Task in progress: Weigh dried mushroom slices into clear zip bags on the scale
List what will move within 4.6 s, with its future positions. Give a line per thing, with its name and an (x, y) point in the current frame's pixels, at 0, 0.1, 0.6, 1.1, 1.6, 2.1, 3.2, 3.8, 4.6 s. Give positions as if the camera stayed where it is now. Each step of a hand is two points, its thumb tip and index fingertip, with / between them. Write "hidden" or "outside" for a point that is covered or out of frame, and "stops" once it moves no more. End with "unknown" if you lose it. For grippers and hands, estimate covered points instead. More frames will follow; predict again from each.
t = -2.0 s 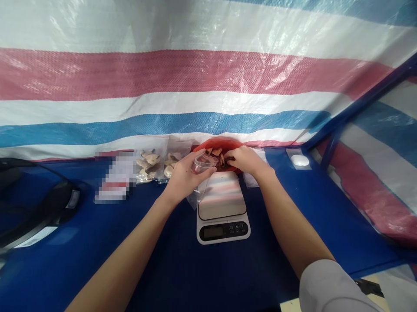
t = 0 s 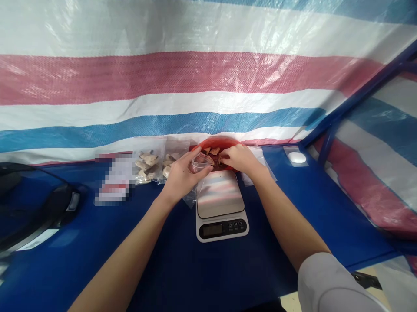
dried mushroom slices: hidden hidden (218, 158) (205, 157) (202, 164) hidden hidden hidden hidden
dried mushroom slices: hidden hidden hidden hidden hidden hidden (212, 153) (207, 153) (198, 164)
left hand: (212, 167)/(203, 147) (213, 167)/(204, 147) (213, 168)/(205, 147) (213, 169)/(207, 148) (216, 172)/(210, 149) (210, 169)/(203, 146) (202, 163)/(197, 147) (209, 167)/(202, 146) (214, 172)/(208, 148)
right hand: (222, 158)/(219, 159) (219, 158)/(220, 159) (220, 157)/(219, 158) (209, 159)/(203, 159) (206, 166)/(200, 165) (213, 160)/(206, 159) (217, 151)/(211, 152) (211, 153)/(207, 153) (202, 166)/(196, 164)

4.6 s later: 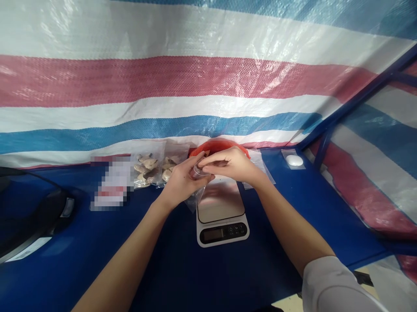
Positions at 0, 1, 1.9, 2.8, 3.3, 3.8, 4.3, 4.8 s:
clear zip bag: (197, 184) (223, 188) (219, 183) (219, 183) (219, 183) (223, 184) (217, 188) (188, 182)
left hand: (215, 177)/(209, 152) (209, 196)/(207, 179) (192, 207)/(189, 188) (192, 207)/(190, 189) (194, 200)/(194, 184) (214, 201)/(216, 185) (228, 199)/(218, 163) (203, 178)/(195, 161)
right hand: (203, 170)/(197, 169) (244, 186)/(241, 182) (247, 190)/(242, 180) (248, 191)/(243, 180) (254, 183)/(246, 177) (240, 187)/(237, 176) (223, 187)/(217, 179) (219, 164)/(213, 161)

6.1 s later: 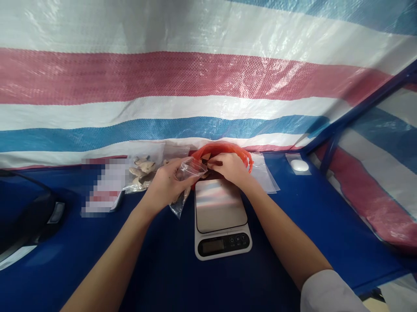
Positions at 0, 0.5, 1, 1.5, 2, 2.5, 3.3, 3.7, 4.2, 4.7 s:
clear zip bag: (186, 184) (193, 186) (195, 189) (200, 188) (217, 187) (224, 194) (218, 190) (218, 190) (218, 190) (223, 194)
dried mushroom slices: (208, 162) (207, 166) (199, 174) hidden hidden hidden hidden hidden hidden hidden
left hand: (201, 175)/(196, 159) (209, 182)/(207, 162) (211, 183)/(210, 170) (216, 184)/(211, 158) (214, 197)/(212, 173) (207, 203)/(207, 185) (187, 213)/(186, 193) (187, 213)/(186, 193) (185, 209)/(184, 192) (207, 209)/(209, 193)
right hand: (210, 164)/(206, 165) (208, 170)/(205, 172) (204, 175)/(193, 177) (206, 181)/(202, 182) (231, 188)/(230, 187) (249, 196)/(243, 188) (250, 199)/(244, 187) (251, 199)/(245, 187) (255, 196)/(249, 183) (242, 189)/(239, 178)

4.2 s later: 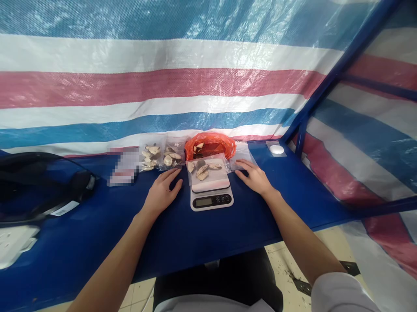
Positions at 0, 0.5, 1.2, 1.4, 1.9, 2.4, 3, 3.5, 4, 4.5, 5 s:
clear zip bag: (208, 168) (211, 168) (209, 169) (206, 168) (205, 168) (205, 169) (205, 174) (207, 176) (206, 176) (206, 177) (208, 173)
left hand: (182, 180)/(182, 169) (197, 175)/(199, 167) (204, 161)/(208, 153) (205, 150)/(208, 146) (202, 151)/(203, 154) (198, 148)/(197, 153) (197, 155)/(197, 158) (195, 157)/(196, 159) (194, 157)/(194, 160) (196, 158)/(195, 161) (199, 154)/(197, 156)
right hand: (237, 171)/(232, 162) (223, 161)/(223, 156) (220, 159)/(217, 154) (218, 154)/(212, 150) (220, 151)/(217, 144) (213, 149)/(212, 152) (215, 153)/(216, 157) (216, 153)/(216, 157) (214, 155)/(214, 158) (211, 156)/(212, 160) (210, 152)/(211, 157)

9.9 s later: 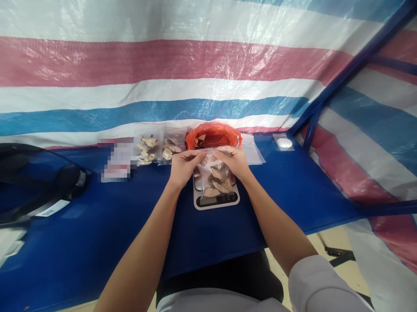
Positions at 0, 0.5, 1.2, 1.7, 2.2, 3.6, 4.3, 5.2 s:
clear zip bag: (215, 174) (215, 173) (212, 175) (214, 172) (212, 167) (169, 145) (172, 152) (170, 145)
left hand: (208, 154)/(205, 157) (204, 152)/(203, 156) (207, 153)/(206, 154) (203, 151)/(201, 154) (197, 146)/(198, 149) (152, 148)/(156, 142) (153, 150)/(157, 143) (148, 144)/(152, 139)
right hand: (213, 152)/(214, 158) (217, 149)/(216, 154) (215, 152)/(215, 153) (219, 149)/(218, 151) (218, 148)/(216, 150) (182, 140)/(180, 128) (168, 158)/(166, 154) (167, 137)/(166, 131)

